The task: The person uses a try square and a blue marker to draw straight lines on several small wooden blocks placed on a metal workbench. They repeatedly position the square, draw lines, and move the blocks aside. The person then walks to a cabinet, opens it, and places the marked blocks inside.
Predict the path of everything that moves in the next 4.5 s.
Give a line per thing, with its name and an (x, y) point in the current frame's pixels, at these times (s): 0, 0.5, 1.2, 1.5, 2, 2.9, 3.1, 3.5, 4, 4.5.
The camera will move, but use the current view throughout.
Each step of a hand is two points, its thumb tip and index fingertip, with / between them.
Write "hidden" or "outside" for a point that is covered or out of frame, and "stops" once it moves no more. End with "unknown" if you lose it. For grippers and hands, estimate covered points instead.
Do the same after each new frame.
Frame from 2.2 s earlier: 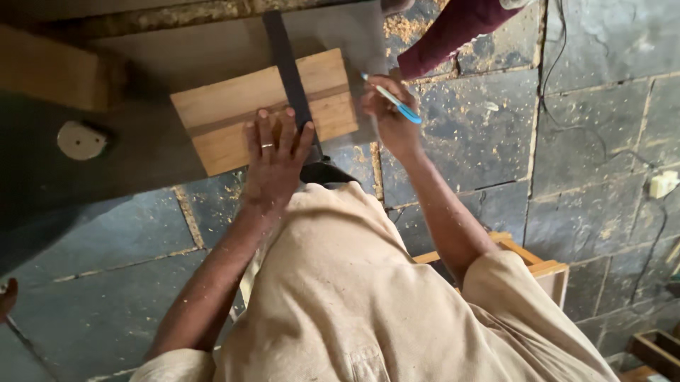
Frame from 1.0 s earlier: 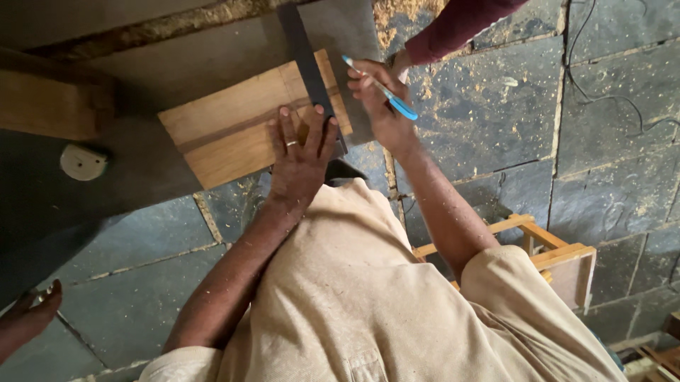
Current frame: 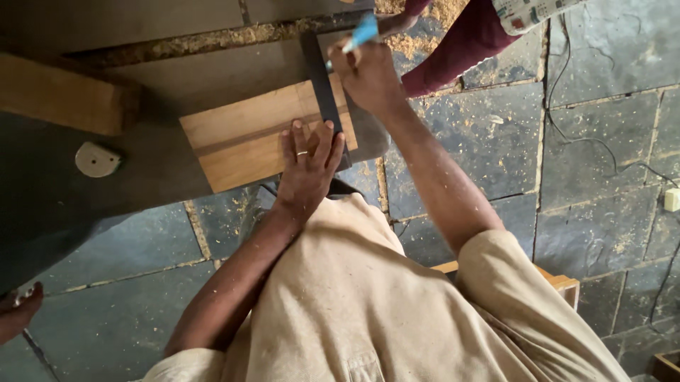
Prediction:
black metal try square: (325, 98) (410, 166) (394, 110) (430, 61) (430, 74) (478, 147) (483, 151) (475, 140) (472, 148) (376, 88)
blue and white marker pen: (353, 41) (434, 140) (439, 131) (454, 107) (450, 123) (477, 195) (479, 201) (478, 188) (476, 195) (411, 145)
rectangular wooden block: (262, 115) (262, 115) (280, 96) (281, 94) (281, 94) (292, 112) (293, 121) (292, 121) (284, 122) (302, 121)
rectangular wooden block: (276, 153) (276, 153) (278, 142) (262, 156) (159, 198) (54, 181) stops
left hand: (330, 164)/(339, 135) (357, 194)/(395, 171) (333, 160)/(318, 100) (297, 149)/(294, 120) (181, 194)/(200, 170) (284, 127)/(288, 83) (282, 141)/(286, 89) (281, 142)/(286, 83) (298, 149)/(298, 119) (305, 87)/(289, 58)
right hand: (335, 57)/(339, 62) (429, 122)/(434, 104) (420, 133)/(431, 125) (434, 105)/(445, 110) (429, 118)/(440, 122) (459, 182)/(469, 191) (462, 188)/(472, 196) (459, 176)/(468, 184) (456, 184)/(467, 189) (401, 135)/(399, 134)

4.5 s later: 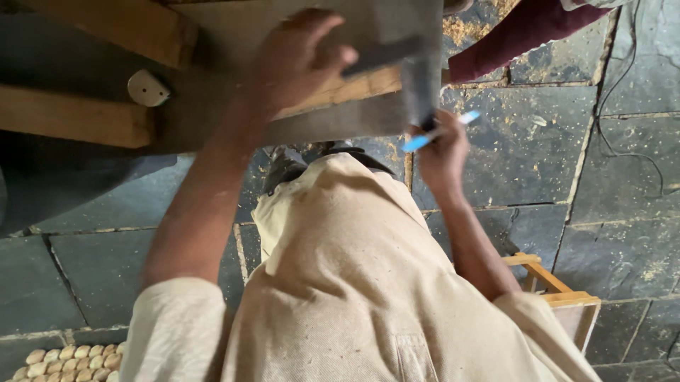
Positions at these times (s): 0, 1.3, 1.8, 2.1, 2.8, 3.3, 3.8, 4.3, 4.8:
black metal try square: (412, 66) (355, 95) (357, 95) (358, 96) (362, 95) (348, 97) (351, 94) (349, 91) (347, 91)
blue and white marker pen: (440, 132) (431, 91) (409, 79) (402, 78) (409, 108) (377, 47) stops
rectangular wooden block: (329, 90) (325, 79) (325, 80) (327, 81) (331, 81) (300, 89) (307, 84) stops
left hand: (338, 54)/(325, 22) (337, 64)/(313, 41) (339, 63)/(316, 39) (341, 65)/(318, 40) (343, 63)/(319, 38) (330, 63)/(310, 43) (330, 55)/(310, 31) (325, 60)/(314, 33) (326, 54)/(304, 29)
right hand: (431, 120)/(429, 119) (409, 92)/(402, 88) (387, 85)/(388, 89) (386, 89)/(385, 91) (392, 99)/(387, 93) (369, 63)/(368, 65) (369, 57)/(366, 53) stops

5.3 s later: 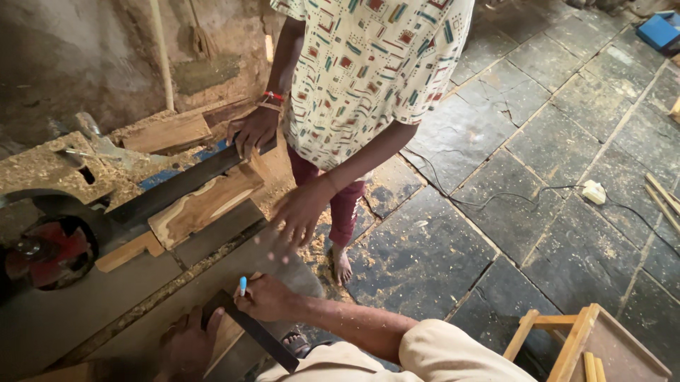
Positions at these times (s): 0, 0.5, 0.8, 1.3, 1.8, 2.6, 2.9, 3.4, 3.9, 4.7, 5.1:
black metal try square: (250, 325) (248, 323) (248, 323) (248, 325) (244, 318) (249, 317) (270, 303) (278, 301) (280, 298) (278, 298) (202, 272)
blue and white marker pen: (242, 288) (241, 285) (241, 285) (240, 283) (248, 262) (315, 229) (347, 243) (316, 270) (303, 272) (319, 266) (347, 166)
rectangular wooden block: (214, 344) (213, 341) (213, 341) (214, 344) (216, 327) (225, 323) (229, 330) stops
left hand: (219, 313)/(197, 313) (218, 313)/(196, 311) (219, 314)/(197, 311) (219, 313)/(197, 311) (215, 305)/(204, 298) (225, 306)/(205, 303) (244, 294)/(223, 290) (244, 295)/(223, 282) (246, 293)/(226, 280) (241, 291)/(223, 281) (184, 292)/(168, 303)
right hand: (240, 300)/(242, 300) (239, 299)/(241, 298) (239, 298)/(240, 298) (239, 299)/(238, 297) (241, 288)/(245, 283) (299, 230)/(300, 232) (333, 242)/(326, 242) (305, 278)/(298, 273) (296, 282)/(293, 282) (309, 268)/(309, 269) (330, 171)/(327, 168)

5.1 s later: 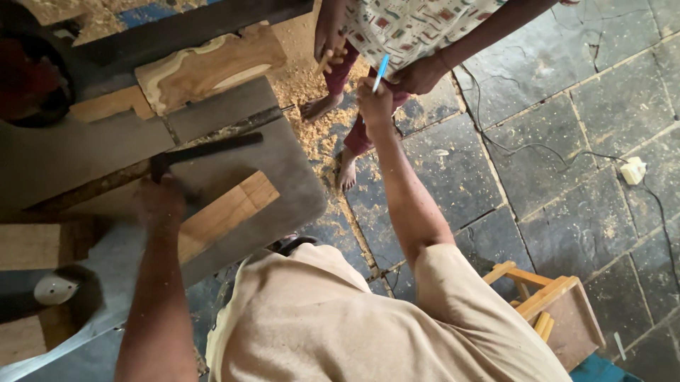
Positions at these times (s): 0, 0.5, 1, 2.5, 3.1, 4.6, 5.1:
black metal try square: (191, 155) (172, 156) stops
blue and white marker pen: (379, 76) (328, 85) (284, 167) (317, 179) (276, 146) (269, 178) (290, 211)
rectangular wooden block: (220, 218) (220, 218) (220, 218) (230, 223) (255, 209) (275, 228) (280, 231)
small wooden marking gauge: (328, 58) (301, 86) (244, 177) (285, 181) (250, 163) (248, 185) (267, 215)
left hand: (170, 172)/(154, 177) (250, 171)/(227, 146) (239, 187)/(244, 170) (225, 290)/(211, 276) (234, 264)/(250, 246) (292, 257)/(287, 242) (296, 266)/(287, 243)
right hand: (357, 77)/(355, 71) (306, 105)/(306, 91) (276, 193)/(261, 185) (298, 190)/(292, 179) (264, 164)/(260, 155) (257, 200)/(260, 181) (265, 207)/(266, 182)

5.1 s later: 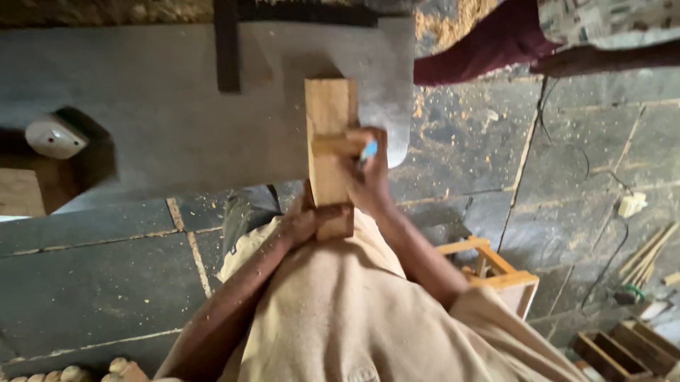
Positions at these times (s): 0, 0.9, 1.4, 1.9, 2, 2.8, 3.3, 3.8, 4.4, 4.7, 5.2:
blue and white marker pen: (368, 152) (367, 105) (388, 100) (370, 173) (374, 130) (371, 169) (369, 102) (364, 128) (366, 119) (480, 113) (437, 167)
small wooden marking gauge: (340, 145) (345, 95) (356, 82) (348, 158) (351, 114) (350, 155) (347, 96) (346, 119) (345, 108) (471, 90) (424, 155)
right hand: (338, 132)/(355, 103) (332, 132)/(352, 108) (356, 98)/(377, 85) (342, 150)/(360, 128) (342, 139)/(363, 117) (346, 134)/(367, 116) (341, 131)/(361, 111) (342, 130)/(361, 110) (336, 115)/(355, 94) (466, 98)/(455, 90) (443, 161)/(429, 152)

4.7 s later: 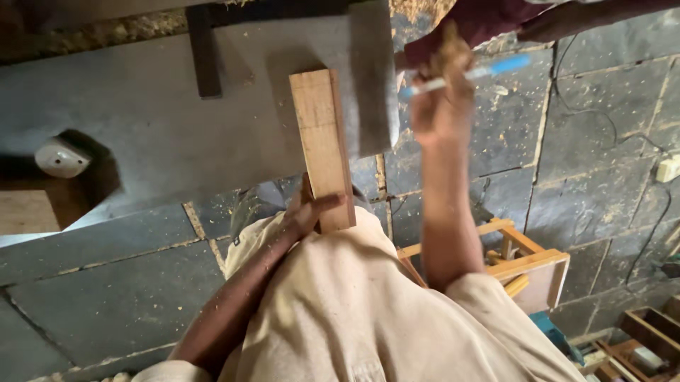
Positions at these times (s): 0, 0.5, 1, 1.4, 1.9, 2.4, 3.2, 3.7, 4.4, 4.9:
blue and white marker pen: (465, 76) (432, 140) (426, 144) (415, 165) (321, 218) (345, 113) hidden hidden hidden hidden
rectangular wooden block: (322, 151) (319, 147) (317, 150) (282, 118) (211, 167) (211, 167) hidden hidden hidden hidden
small wooden marking gauge: (453, 53) (417, 130) (411, 118) (383, 135) (265, 214) (201, 229) (560, 261) (679, 243) outside outside
left hand: (343, 201)/(332, 169) (342, 204)/(331, 174) (336, 196)/(329, 174) (226, 180)/(213, 175) (229, 229)/(230, 182) (179, 203)/(180, 199) (574, 265)/(574, 256) (674, 253)/(679, 239) outside outside
right hand: (449, 63)/(437, 56) (436, 132)/(423, 127) (420, 130)/(409, 130) (417, 146)/(385, 166) (303, 213)/(290, 217) (330, 112)/(332, 108) (542, 276)/(550, 270) (674, 255)/(667, 250) outside outside

